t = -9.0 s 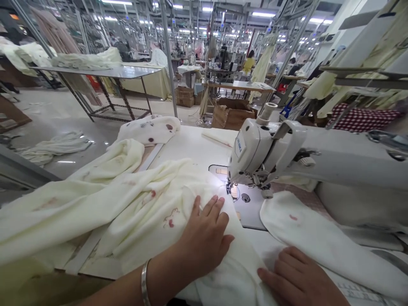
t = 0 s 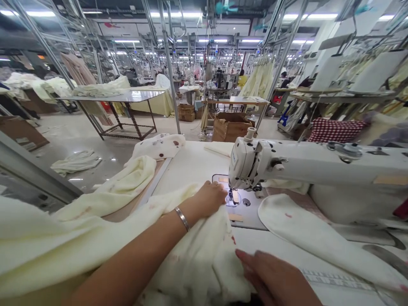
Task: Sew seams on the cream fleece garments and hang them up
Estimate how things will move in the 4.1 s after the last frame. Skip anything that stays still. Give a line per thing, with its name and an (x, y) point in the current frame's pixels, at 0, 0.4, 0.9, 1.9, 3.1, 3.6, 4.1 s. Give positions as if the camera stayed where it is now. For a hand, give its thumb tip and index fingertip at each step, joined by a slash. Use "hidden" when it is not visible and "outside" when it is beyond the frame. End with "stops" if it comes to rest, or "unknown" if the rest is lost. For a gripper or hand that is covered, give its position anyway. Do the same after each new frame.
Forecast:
cream fleece garment with red prints: (159, 234) (157, 231) (161, 229) (163, 216) (170, 203) (163, 193) (170, 191)
left hand: (225, 201)/(222, 202) (224, 199)/(222, 199) (227, 211)/(226, 208) (237, 221)/(234, 202) (226, 192)/(225, 193) (222, 172)/(224, 170) (217, 211)/(224, 211)

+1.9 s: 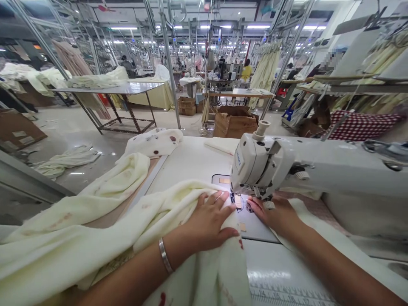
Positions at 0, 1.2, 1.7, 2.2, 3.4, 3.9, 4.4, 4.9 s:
cream fleece garment with red prints: (153, 225) (162, 209) (156, 196) (162, 196) (160, 195) (165, 192) stops
left hand: (241, 233)/(236, 208) (228, 196)/(226, 198) (224, 172)/(226, 169) (217, 221)/(225, 221) (229, 208)/(229, 198) (238, 225)/(239, 217) (234, 216)/(233, 209) (231, 214)/(230, 210)
right hand: (258, 205)/(252, 201) (239, 231)/(239, 222) (250, 212)/(244, 207) (230, 254)/(224, 227) (240, 219)/(240, 227) (244, 218)/(241, 221) (240, 220)/(237, 220) (241, 222)/(236, 226)

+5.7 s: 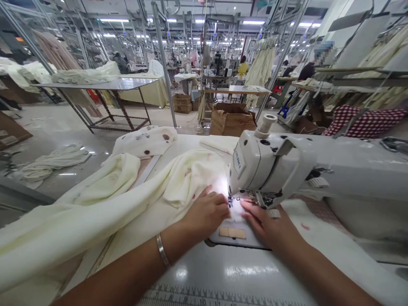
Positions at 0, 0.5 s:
cream fleece garment with red prints: (159, 197) (150, 210)
left hand: (231, 214)/(228, 217) (205, 224)/(198, 225)
right hand: (248, 212)/(244, 212) (245, 223)/(238, 213)

